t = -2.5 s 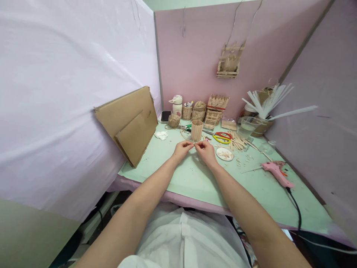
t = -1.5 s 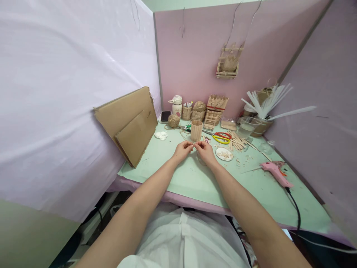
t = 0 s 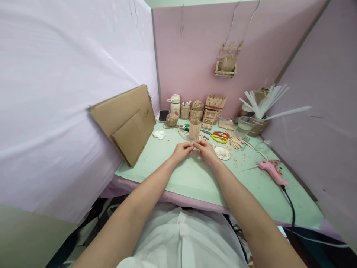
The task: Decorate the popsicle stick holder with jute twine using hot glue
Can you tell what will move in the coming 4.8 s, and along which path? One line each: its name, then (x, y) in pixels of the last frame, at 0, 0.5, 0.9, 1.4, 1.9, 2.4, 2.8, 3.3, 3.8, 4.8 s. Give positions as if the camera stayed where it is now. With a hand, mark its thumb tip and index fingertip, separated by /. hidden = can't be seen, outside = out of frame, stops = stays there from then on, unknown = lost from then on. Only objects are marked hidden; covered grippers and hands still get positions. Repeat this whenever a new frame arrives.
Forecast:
right hand: (194, 142)/(194, 144) (199, 139)/(200, 143) (204, 138)/(203, 141) (197, 144)/(195, 143) (194, 145)/(192, 145) (193, 143)/(194, 145) (194, 142)/(195, 144) (193, 142)/(194, 145) (192, 144)/(193, 146) (192, 144)/(192, 147)

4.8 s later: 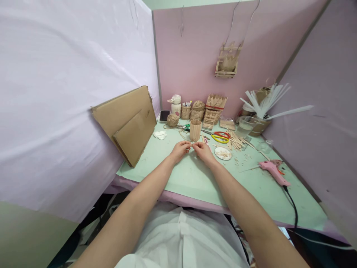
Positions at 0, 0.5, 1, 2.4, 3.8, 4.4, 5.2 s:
left hand: (193, 145)/(191, 145) (193, 144)/(192, 144) (193, 145)/(192, 145) (195, 147)/(194, 148) (195, 147)/(197, 148) (194, 146)/(197, 145) (195, 147)/(197, 149)

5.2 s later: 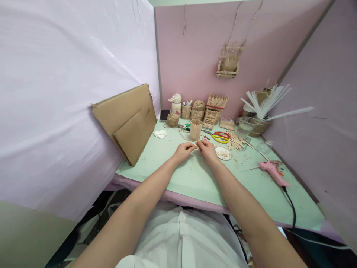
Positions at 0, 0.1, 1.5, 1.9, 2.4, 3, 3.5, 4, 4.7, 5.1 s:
left hand: (195, 147)/(197, 149) (196, 147)/(198, 149) (192, 144)/(194, 144) (192, 145)/(196, 145) (194, 146)/(196, 147) (192, 144)/(193, 144) (192, 146)/(194, 145) (191, 145)/(193, 145) stops

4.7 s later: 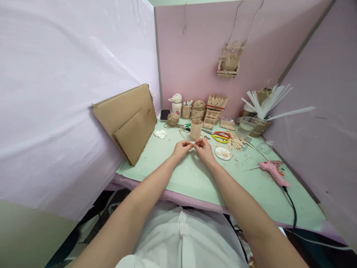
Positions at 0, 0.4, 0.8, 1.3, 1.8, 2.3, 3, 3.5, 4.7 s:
left hand: (193, 145)/(192, 146) (193, 145)/(191, 145) (192, 145)/(190, 139) (193, 144)/(190, 138) (192, 144)/(190, 138) (193, 145)/(191, 140) (193, 143)/(189, 141) (194, 146)/(193, 148) (196, 145)/(196, 145)

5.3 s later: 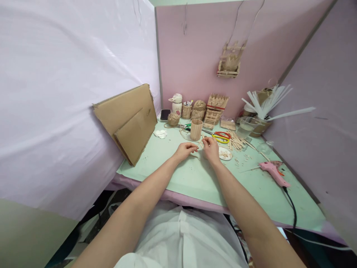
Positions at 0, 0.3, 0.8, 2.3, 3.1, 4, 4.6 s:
jute twine strand: (200, 147) (196, 143) (195, 144) (194, 143) (195, 143) (193, 146) (200, 148)
right hand: (204, 140)/(202, 141) (199, 143)/(198, 138) (196, 143)/(194, 144) (195, 142)/(197, 140) (196, 144)/(195, 144) (194, 143)/(194, 145) (203, 138)/(203, 143)

